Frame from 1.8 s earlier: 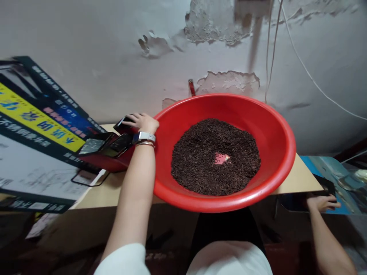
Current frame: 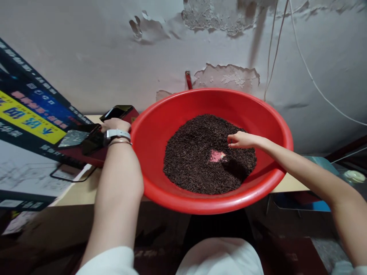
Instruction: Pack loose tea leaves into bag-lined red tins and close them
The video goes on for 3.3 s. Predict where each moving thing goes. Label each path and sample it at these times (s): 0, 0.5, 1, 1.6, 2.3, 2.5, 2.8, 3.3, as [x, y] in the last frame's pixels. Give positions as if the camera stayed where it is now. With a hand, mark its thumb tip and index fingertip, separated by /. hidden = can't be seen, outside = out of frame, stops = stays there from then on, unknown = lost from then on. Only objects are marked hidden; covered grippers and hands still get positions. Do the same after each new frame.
red rectangular tea tin: [96, 144] [82, 122] [149, 97] [218, 146] [209, 146] [209, 146] [207, 147] [211, 146]
left hand: [128, 128]/[117, 127] [151, 93]/[141, 101] [182, 92]/[175, 93] [224, 136]/[224, 138] [228, 139]/[222, 138] [212, 153]/[211, 148] [207, 154]/[202, 150] [218, 151]/[216, 147]

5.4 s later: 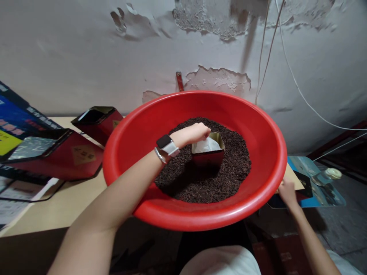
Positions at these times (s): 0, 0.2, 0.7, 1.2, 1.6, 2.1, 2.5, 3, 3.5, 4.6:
clear plastic liner bag: [206, 145] [206, 141] [207, 139] [210, 130] [210, 130] [211, 142] [219, 141] [206, 136] [206, 137] [207, 144]
left hand: [202, 138]/[205, 141] [201, 129]/[203, 130] [209, 123]/[204, 122] [192, 119]/[192, 116] [191, 117]/[189, 115] [195, 139]/[197, 133] [218, 131]/[219, 133] [200, 146]/[201, 133] [198, 145]/[199, 124] [201, 161]/[198, 130]

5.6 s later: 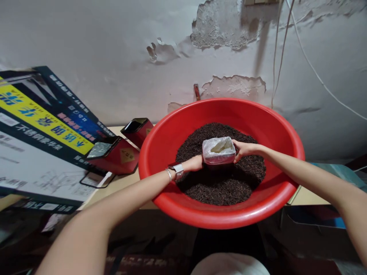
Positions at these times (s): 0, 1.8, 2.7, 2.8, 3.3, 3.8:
red rectangular tea tin: [219, 155] [220, 156] [220, 156] [220, 156] [220, 155] [222, 169]
clear plastic liner bag: [218, 149] [220, 150] [220, 150] [220, 150] [220, 150] [222, 167]
left hand: [207, 159]/[209, 154] [204, 144]/[205, 159] [201, 171]/[200, 172] [201, 171]/[199, 172] [212, 141]/[209, 136] [214, 159]/[218, 156]
right hand: [235, 162]/[225, 143] [237, 156]/[235, 153] [240, 170]/[240, 170] [240, 167]/[242, 168] [229, 145]/[227, 139] [232, 159]/[233, 153]

